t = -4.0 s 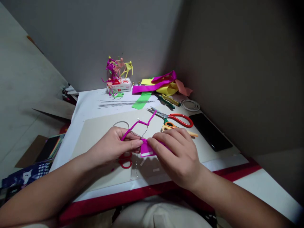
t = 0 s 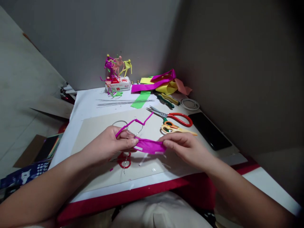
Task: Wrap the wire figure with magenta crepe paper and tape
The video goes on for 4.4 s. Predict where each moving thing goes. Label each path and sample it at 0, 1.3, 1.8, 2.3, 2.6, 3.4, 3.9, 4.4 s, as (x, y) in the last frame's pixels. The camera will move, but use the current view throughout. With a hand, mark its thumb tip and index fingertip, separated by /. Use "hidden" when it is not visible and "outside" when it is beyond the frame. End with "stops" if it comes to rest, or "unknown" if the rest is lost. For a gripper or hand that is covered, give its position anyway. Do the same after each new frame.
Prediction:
wire figure with magenta arms: (134, 130) (143, 136) (143, 139) (145, 149) (144, 147) (140, 135) (138, 138) (141, 134)
magenta crepe paper strip: (151, 146) (162, 144) (157, 150) (160, 157) (158, 150) (153, 149) (150, 151) (154, 145)
left hand: (141, 141)/(136, 147) (147, 146)/(150, 147) (144, 149)/(142, 157) (143, 152)/(153, 150) (140, 148)/(148, 147) (142, 144)/(138, 146) (143, 149)/(144, 153) (145, 142)/(145, 147)
right hand: (164, 142)/(159, 144) (151, 141)/(150, 144) (146, 142)/(150, 148) (148, 154)/(146, 155) (153, 148)/(154, 148) (157, 137)/(153, 136) (152, 148)/(145, 150) (149, 152)/(148, 141)

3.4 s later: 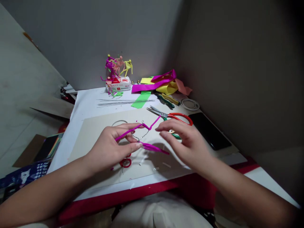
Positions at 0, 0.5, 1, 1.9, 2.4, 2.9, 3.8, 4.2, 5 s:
wire figure with magenta arms: (141, 135) (138, 138) (142, 134) (144, 135) (141, 150) (137, 146) (134, 135) (134, 135) (139, 136)
magenta crepe paper strip: (154, 148) (150, 151) (155, 145) (155, 144) (153, 155) (151, 151) (151, 123) (152, 121) (159, 126)
left hand: (143, 143)/(139, 146) (144, 149)/(145, 153) (146, 142)/(145, 147) (149, 151)/(149, 153) (150, 160)/(149, 166) (141, 154)/(140, 160) (145, 136)/(135, 144) (146, 135)/(136, 143) (150, 140)/(146, 146)
right hand: (158, 136)/(154, 136) (152, 148)/(146, 149) (149, 152)/(149, 141) (160, 147)/(152, 146) (162, 157)/(151, 163) (156, 163)/(154, 163) (147, 141)/(146, 141) (149, 138)/(154, 135) (150, 137)/(148, 135)

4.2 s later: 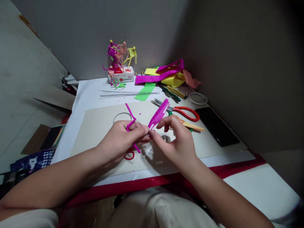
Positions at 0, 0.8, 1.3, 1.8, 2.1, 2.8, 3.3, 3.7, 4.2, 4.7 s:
magenta crepe paper strip: (159, 114) (166, 119) (166, 122) (165, 127) (164, 128) (162, 127) (168, 120) (168, 120) (170, 120) (168, 115)
left hand: (151, 128)/(140, 136) (156, 134)/(151, 140) (149, 137)/(146, 143) (149, 138)/(145, 143) (148, 137)/(145, 143) (149, 133)/(146, 140) (153, 133)/(147, 141) (152, 133)/(149, 140) (153, 134)/(152, 140) (153, 132)/(148, 139)
right hand: (154, 132)/(160, 129) (156, 131)/(153, 129) (154, 135)/(152, 134) (155, 139)/(151, 137) (173, 128)/(175, 134) (170, 130)/(168, 129) (156, 134)/(154, 135) (156, 133)/(155, 136) (157, 133)/(156, 137) (159, 131)/(158, 135)

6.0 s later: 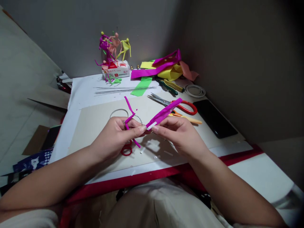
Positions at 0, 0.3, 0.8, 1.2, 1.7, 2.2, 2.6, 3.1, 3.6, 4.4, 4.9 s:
wire figure with magenta arms: (139, 122) (141, 126) (141, 129) (142, 131) (139, 127) (138, 124) (134, 122) stops
magenta crepe paper strip: (164, 113) (169, 116) (169, 119) (175, 127) (171, 124) (163, 120) (160, 113) stops
left hand: (148, 129)/(143, 134) (151, 135)/(149, 136) (152, 138)/(154, 140) (151, 141)/(158, 138) (149, 135)/(147, 137) (146, 129)/(138, 133) (143, 127)/(135, 133) (145, 126)/(134, 132) (145, 126)/(135, 132) (143, 127)/(136, 134) (143, 126)/(134, 131)
right hand: (153, 128)/(152, 129) (155, 132)/(152, 130) (156, 135)/(151, 131) (159, 141)/(158, 141) (162, 132)/(160, 131) (163, 139)/(164, 139) (147, 131)/(147, 131) (149, 129)/(147, 130) (148, 129)/(147, 131) (148, 128)/(147, 130) (158, 129)/(157, 131)

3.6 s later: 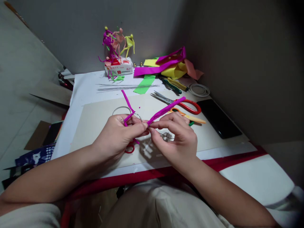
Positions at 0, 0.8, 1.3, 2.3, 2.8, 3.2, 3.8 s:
wire figure with magenta arms: (139, 120) (138, 120) (138, 118) (147, 124) (149, 124) stops
magenta crepe paper strip: (166, 110) (166, 109) (166, 109) (158, 130) (166, 131) (159, 132) (167, 134)
left hand: (149, 124)/(140, 130) (148, 124)/(140, 131) (147, 124)/(138, 129) (156, 134)/(155, 138) (156, 139)/(155, 138) (158, 136)/(156, 141) (156, 133)/(152, 137)
right hand: (153, 127)/(152, 128) (153, 126)/(151, 128) (162, 127)/(162, 129) (167, 126)/(164, 130) (161, 130)/(163, 135) (158, 132)/(162, 137) (170, 129)/(166, 128)

